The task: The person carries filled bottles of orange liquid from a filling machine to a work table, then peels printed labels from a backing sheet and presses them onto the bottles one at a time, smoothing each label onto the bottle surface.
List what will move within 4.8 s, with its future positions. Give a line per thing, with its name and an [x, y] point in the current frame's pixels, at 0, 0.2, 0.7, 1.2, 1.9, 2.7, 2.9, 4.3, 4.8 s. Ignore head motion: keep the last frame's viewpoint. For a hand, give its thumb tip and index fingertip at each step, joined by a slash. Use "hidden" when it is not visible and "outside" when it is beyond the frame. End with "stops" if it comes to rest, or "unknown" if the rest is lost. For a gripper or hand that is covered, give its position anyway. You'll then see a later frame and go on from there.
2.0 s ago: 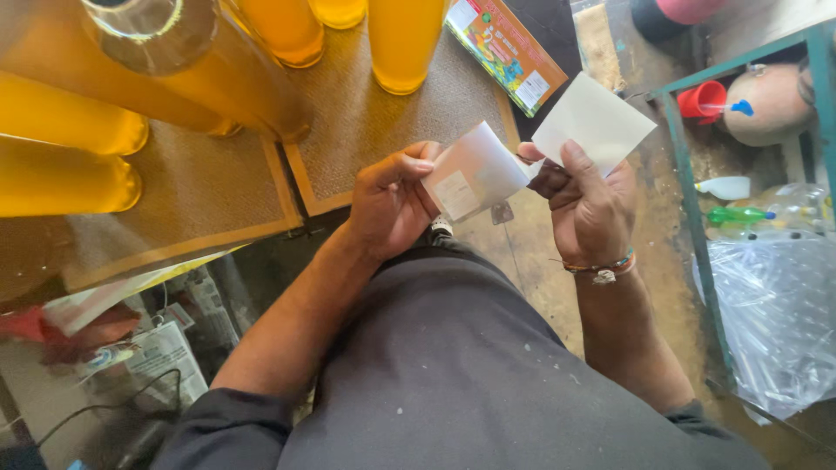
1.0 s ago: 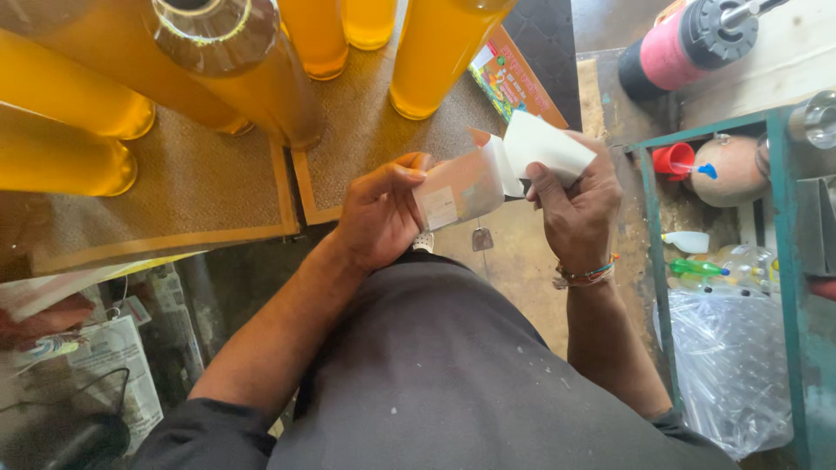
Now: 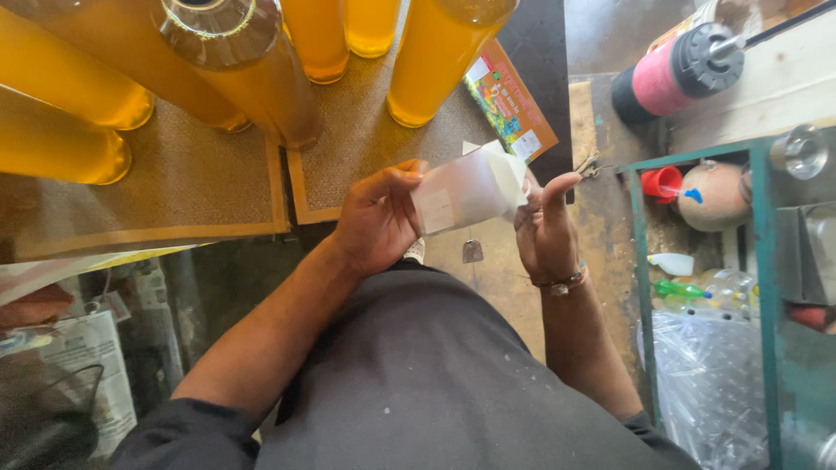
first orange printed label: [464, 192] [464, 195] [268, 298] [214, 338] [257, 319] [286, 319] [287, 318] [379, 269] [438, 259]
white backing paper pieces: [507, 172] [505, 179] [467, 176] [577, 181] [553, 207] [536, 202] [542, 207] [502, 204] [502, 204]
left hand: [411, 170]/[412, 183] [413, 180]/[415, 191] [174, 315]/[191, 324] [98, 369]/[123, 387] [140, 330]/[164, 350] [174, 323]/[196, 339] [177, 318]/[196, 341] [310, 253]/[306, 270] [418, 262]/[401, 258]
right hand: [570, 174]/[499, 159] [535, 181]/[506, 176] [497, 155]/[495, 153] [604, 173]/[601, 179] [547, 214]/[551, 216] [534, 210]/[531, 209] [537, 213]/[532, 202] [468, 293]/[492, 294] [467, 278]/[478, 267]

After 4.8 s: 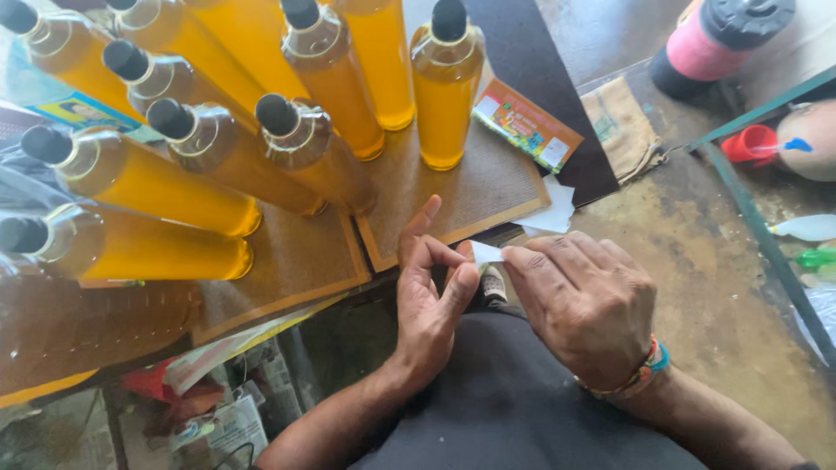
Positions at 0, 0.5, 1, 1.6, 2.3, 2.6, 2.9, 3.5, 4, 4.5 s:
first orange printed label: [486, 255] [520, 199] [466, 151] [453, 133] [458, 128] [458, 125] [441, 137] [439, 127] [456, 114] [447, 126]
left hand: [472, 263]/[459, 264] [447, 211]/[429, 201] [405, 181]/[400, 183] [395, 163]/[390, 164] [402, 159]/[396, 159] [399, 164]/[391, 164] [409, 184]/[390, 184] [480, 163]/[439, 136] [491, 166]/[457, 129] [481, 144]/[420, 113]
right hand: [513, 263]/[517, 249] [589, 175]/[596, 166] [529, 110]/[539, 112] [513, 88]/[523, 91] [536, 76]/[546, 77] [501, 120]/[475, 142] [487, 132]/[466, 147] [501, 116]/[479, 108] [505, 131]/[479, 115] [508, 106]/[480, 77]

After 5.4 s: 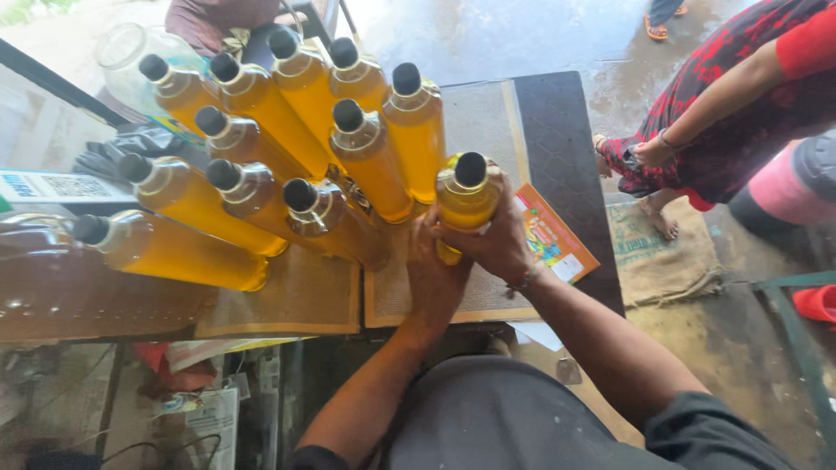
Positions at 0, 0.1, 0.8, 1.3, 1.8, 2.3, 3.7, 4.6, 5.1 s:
first bottle of orange liquid: [465, 202] [469, 202] [569, 102] [589, 74] stops
second orange printed label: hidden hidden hidden hidden [546, 224] [548, 220] [507, 337] [522, 329] [527, 330]
white backing sheet: hidden hidden hidden hidden hidden hidden [507, 337] [524, 329] [530, 329]
right hand: [437, 225]/[472, 168] [440, 221]/[478, 167] [541, 77]/[571, 54] [548, 266]/[560, 254] [556, 264]/[560, 265] [574, 251]/[572, 242] [548, 375]/[531, 311] [534, 358]/[532, 323] [564, 340]/[564, 329]

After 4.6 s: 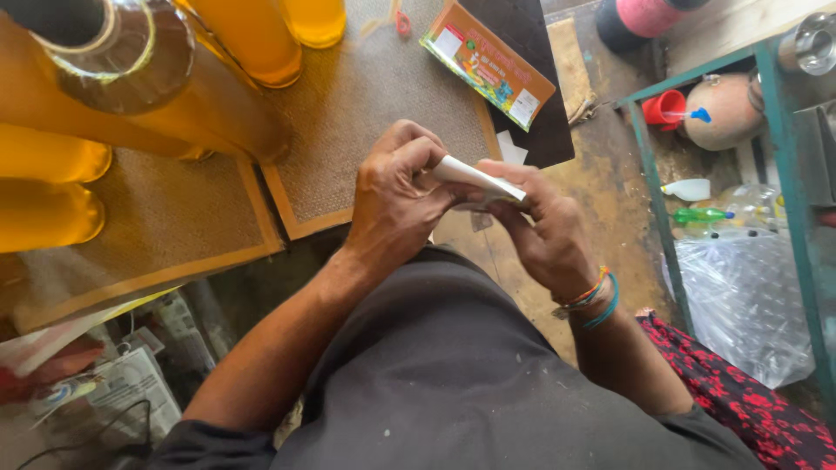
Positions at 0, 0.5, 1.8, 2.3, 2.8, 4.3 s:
second orange printed label: [478, 180] [488, 179] [510, 162] [487, 185] [498, 195] [607, 75]
white backing sheet: [478, 180] [487, 178] [467, 214] [478, 183] [503, 253] [409, 50]
left hand: [479, 193]/[452, 174] [475, 198]/[457, 181] [463, 176]/[446, 120] [460, 178]/[461, 150] [461, 226]/[448, 239] [260, 85]/[75, 145]
right hand: [493, 208]/[487, 171] [530, 179]/[527, 168] [532, 171]/[554, 151] [504, 202]/[511, 191] [526, 195]/[530, 184] [622, 80]/[609, 86]

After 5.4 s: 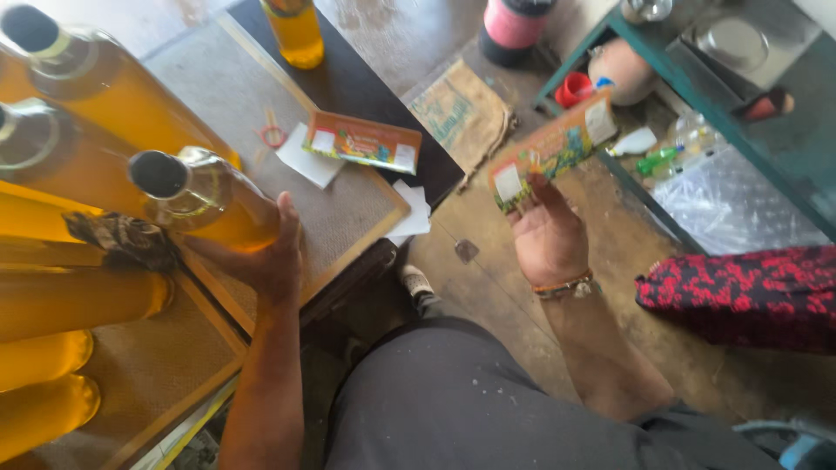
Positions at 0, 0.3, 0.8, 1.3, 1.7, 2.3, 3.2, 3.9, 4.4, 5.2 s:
second orange printed label: [554, 151] [555, 144] [446, 208] [424, 221] [397, 241] [346, 263] [284, 236] [271, 235] [258, 229] [240, 224]
left hand: [289, 201]/[176, 213] [300, 214]/[189, 223] [365, 282]/[348, 272] [341, 262]/[339, 258] [314, 273]/[312, 270] [266, 297]/[265, 299] [208, 287]/[207, 288] [211, 281]/[202, 285] [239, 309]/[200, 313] [275, 242]/[195, 233]
right hand: [544, 183]/[536, 173] [545, 182]/[540, 168] [445, 236]/[439, 231] [418, 248]/[410, 239] [416, 250]/[412, 224] [401, 203]/[396, 195] [322, 164]/[326, 166] [261, 236]/[296, 116] [302, 241]/[332, 178] [272, 222]/[255, 179]

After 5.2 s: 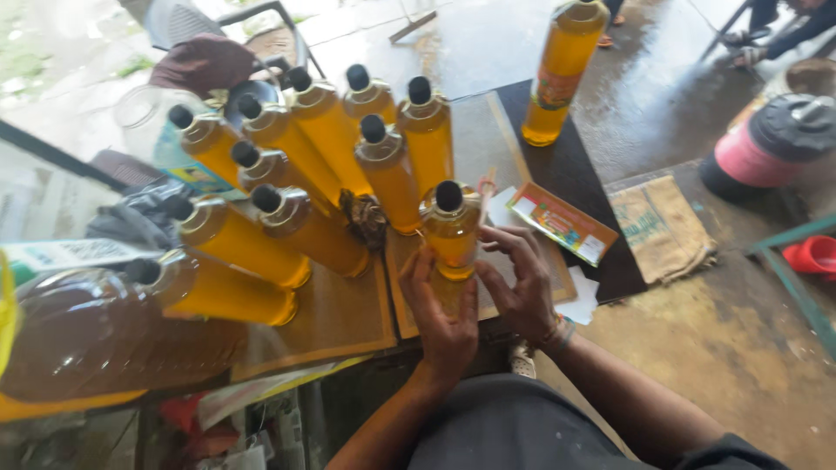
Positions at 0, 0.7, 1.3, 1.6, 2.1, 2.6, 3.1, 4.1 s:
second bottle of orange liquid: [452, 232] [451, 232] [440, 228] [433, 235] [470, 224] [641, 108] [588, 104] [584, 108]
third bottle of orange liquid: [389, 176] [389, 176] [389, 176] [389, 176] [389, 176] [389, 176] [389, 176] [421, 217]
second orange printed label: [455, 256] hidden hidden [452, 249] [524, 198] [610, 138] [574, 126] [574, 134]
left hand: [473, 280]/[428, 249] [467, 265]/[432, 239] [468, 270]/[434, 246] [465, 277]/[433, 251] [484, 289]/[431, 247] [462, 283]/[447, 261] [436, 237]/[395, 224] [462, 260]/[413, 238]
right hand: [478, 265]/[484, 229] [450, 275]/[460, 213] [433, 267]/[457, 178] [428, 272]/[452, 206] [448, 242]/[491, 176] [606, 95]/[706, 50] [553, 120]/[616, 69] [570, 250]/[577, 245]

